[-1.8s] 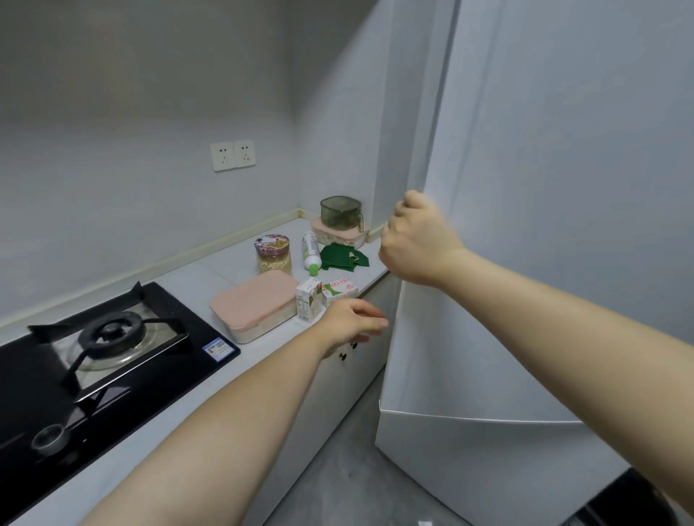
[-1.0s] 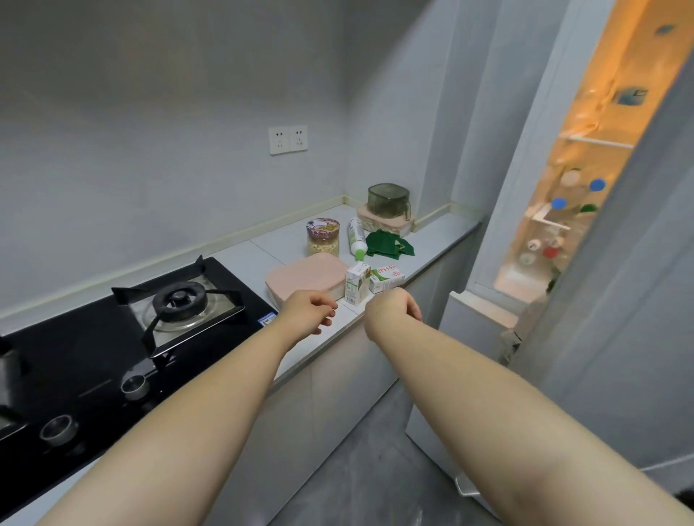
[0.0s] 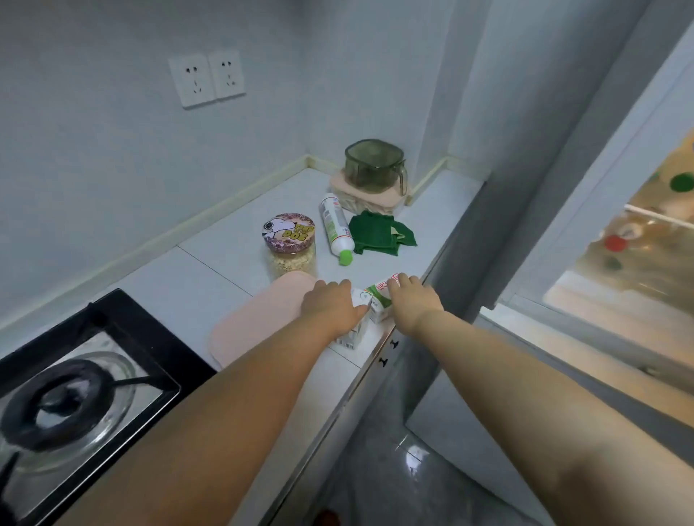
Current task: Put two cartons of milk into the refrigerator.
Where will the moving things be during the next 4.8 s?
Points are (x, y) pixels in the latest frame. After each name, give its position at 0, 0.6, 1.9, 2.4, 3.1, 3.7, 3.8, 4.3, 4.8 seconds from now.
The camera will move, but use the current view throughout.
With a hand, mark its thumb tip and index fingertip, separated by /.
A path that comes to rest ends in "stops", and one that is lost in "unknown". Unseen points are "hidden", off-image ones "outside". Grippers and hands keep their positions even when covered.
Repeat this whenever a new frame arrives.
white and green milk carton: (354, 322) (359, 317) (431, 259) (567, 237) outside outside outside (678, 171) (675, 170)
white and green milk carton: (384, 297) (384, 300) (485, 258) (640, 238) outside outside outside outside outside
left hand: (364, 301)/(347, 289) (376, 299)/(367, 284) (433, 258)/(436, 240) (571, 236)/(571, 217) outside outside outside (679, 173)/(666, 137) (674, 172)/(670, 138)
right hand: (405, 311)/(393, 284) (390, 300)/(380, 280) (505, 229)/(468, 249) (687, 211)/(653, 210) outside outside outside outside outside

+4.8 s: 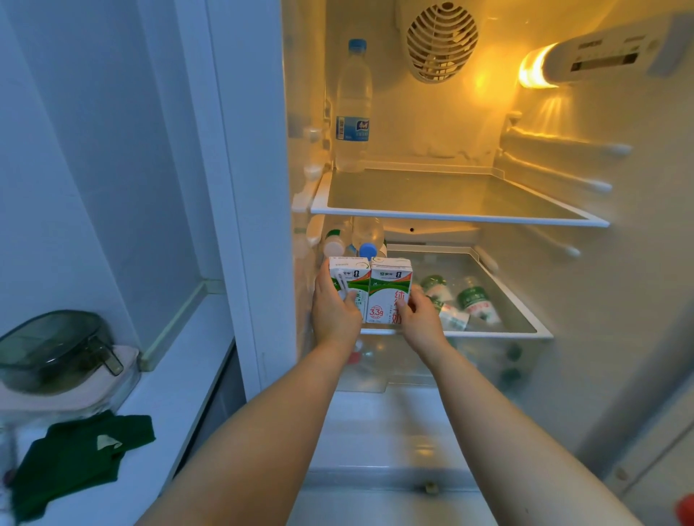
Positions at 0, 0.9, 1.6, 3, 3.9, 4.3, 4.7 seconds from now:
white refrigerator door: (667, 466) (667, 466) (667, 466) hidden hidden outside (468, 320)
left hand: (350, 289)/(333, 259) (352, 329)/(341, 293) outside unknown
right hand: (399, 298)/(394, 285) (399, 345)/(411, 317) outside unknown

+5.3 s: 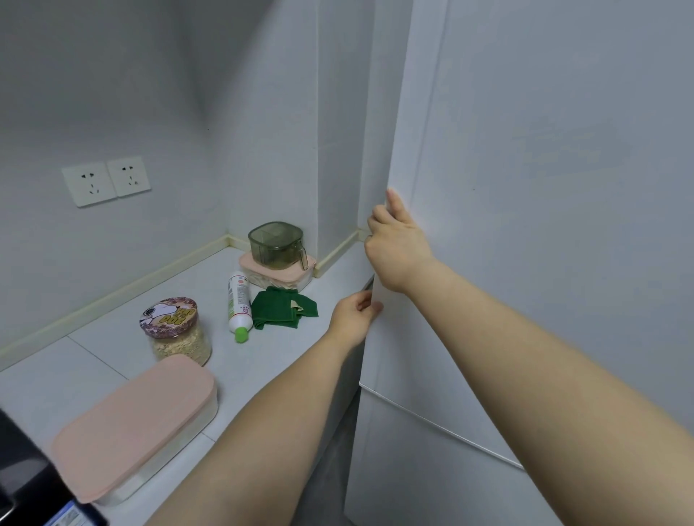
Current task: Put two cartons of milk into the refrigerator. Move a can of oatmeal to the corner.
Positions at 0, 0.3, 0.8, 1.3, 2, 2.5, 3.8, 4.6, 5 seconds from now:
white refrigerator door: (542, 217) (534, 215) (526, 219) (459, 245) hidden hidden hidden hidden hidden
oatmeal jar with cartoon lid: (175, 332) (175, 332) (175, 332) (175, 332) (176, 329) (176, 331) outside hidden hidden
left hand: (377, 303)/(383, 297) (380, 298)/(386, 292) (380, 298)/(378, 290) (279, 320)/(284, 310) (177, 332)/(143, 322) (174, 345)/(167, 324) outside unknown
right hand: (387, 251)/(384, 246) (388, 243)/(386, 238) (388, 246)/(385, 243) (321, 294)/(320, 290) (196, 333)/(202, 304) (185, 340)/(184, 323) outside unknown

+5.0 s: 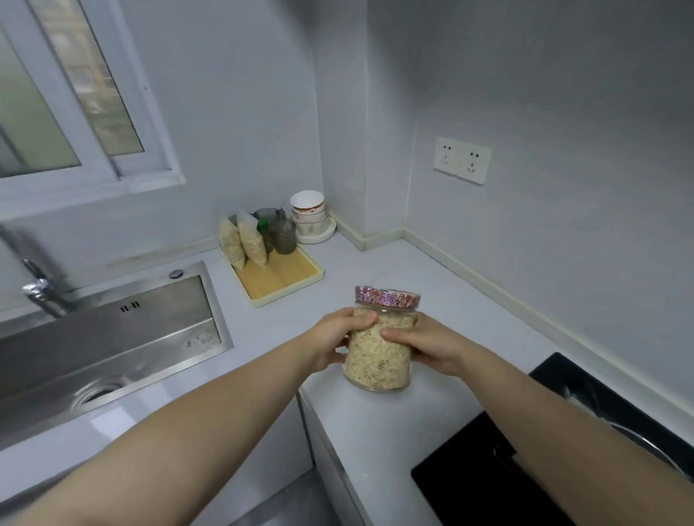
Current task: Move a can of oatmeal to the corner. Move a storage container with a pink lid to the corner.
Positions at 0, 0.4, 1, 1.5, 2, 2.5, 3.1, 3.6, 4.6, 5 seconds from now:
oatmeal jar with cartoon lid: (382, 339) (356, 290) (336, 241) (339, 232) stops
left hand: (378, 315)/(378, 316) (349, 274)/(349, 272) (323, 240)/(328, 227) (331, 230)/(330, 220) (329, 229)/(330, 220) (338, 218)/(344, 215) (462, 289)/(477, 256) outside unknown
right hand: (374, 339)/(368, 322) (345, 283)/(346, 265) (327, 247)/(344, 224) (331, 241)/(345, 221) (333, 237)/(351, 224) (354, 227)/(372, 212) (491, 301)/(523, 275) unknown

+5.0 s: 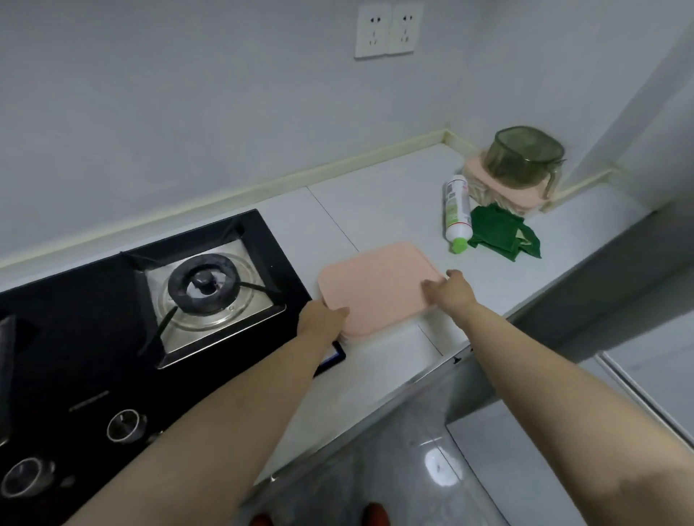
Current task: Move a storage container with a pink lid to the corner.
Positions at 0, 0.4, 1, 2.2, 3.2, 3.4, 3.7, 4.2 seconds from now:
storage container with pink lid: (380, 290) (386, 292) (394, 295) (161, 486) outside outside hidden hidden
left hand: (347, 311)/(334, 313) (341, 312)/(342, 313) (326, 307)/(335, 313) (56, 486)/(95, 482) unknown
right hand: (425, 283)/(445, 278) (416, 295)/(420, 296) (428, 277)/(425, 284) (254, 386)/(254, 393) outside outside outside outside

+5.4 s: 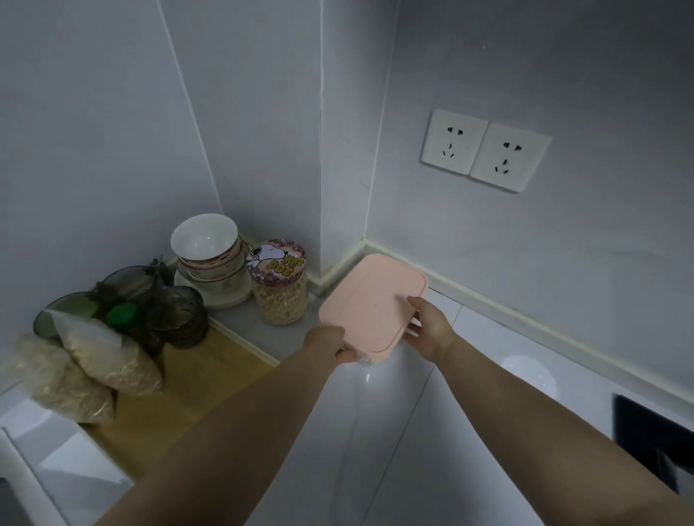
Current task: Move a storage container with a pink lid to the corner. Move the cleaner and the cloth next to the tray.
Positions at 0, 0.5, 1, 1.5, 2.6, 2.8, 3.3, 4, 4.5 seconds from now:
storage container with pink lid: (373, 307) (366, 283) (366, 277) (367, 280) hidden hidden hidden hidden hidden
left hand: (348, 335)/(346, 338) (343, 310)/(340, 311) (343, 300)/(342, 304) (368, 322)/(371, 328) unknown
right hand: (405, 300)/(400, 301) (388, 292)/(394, 276) (391, 294)/(410, 270) (409, 310)/(409, 311) unknown

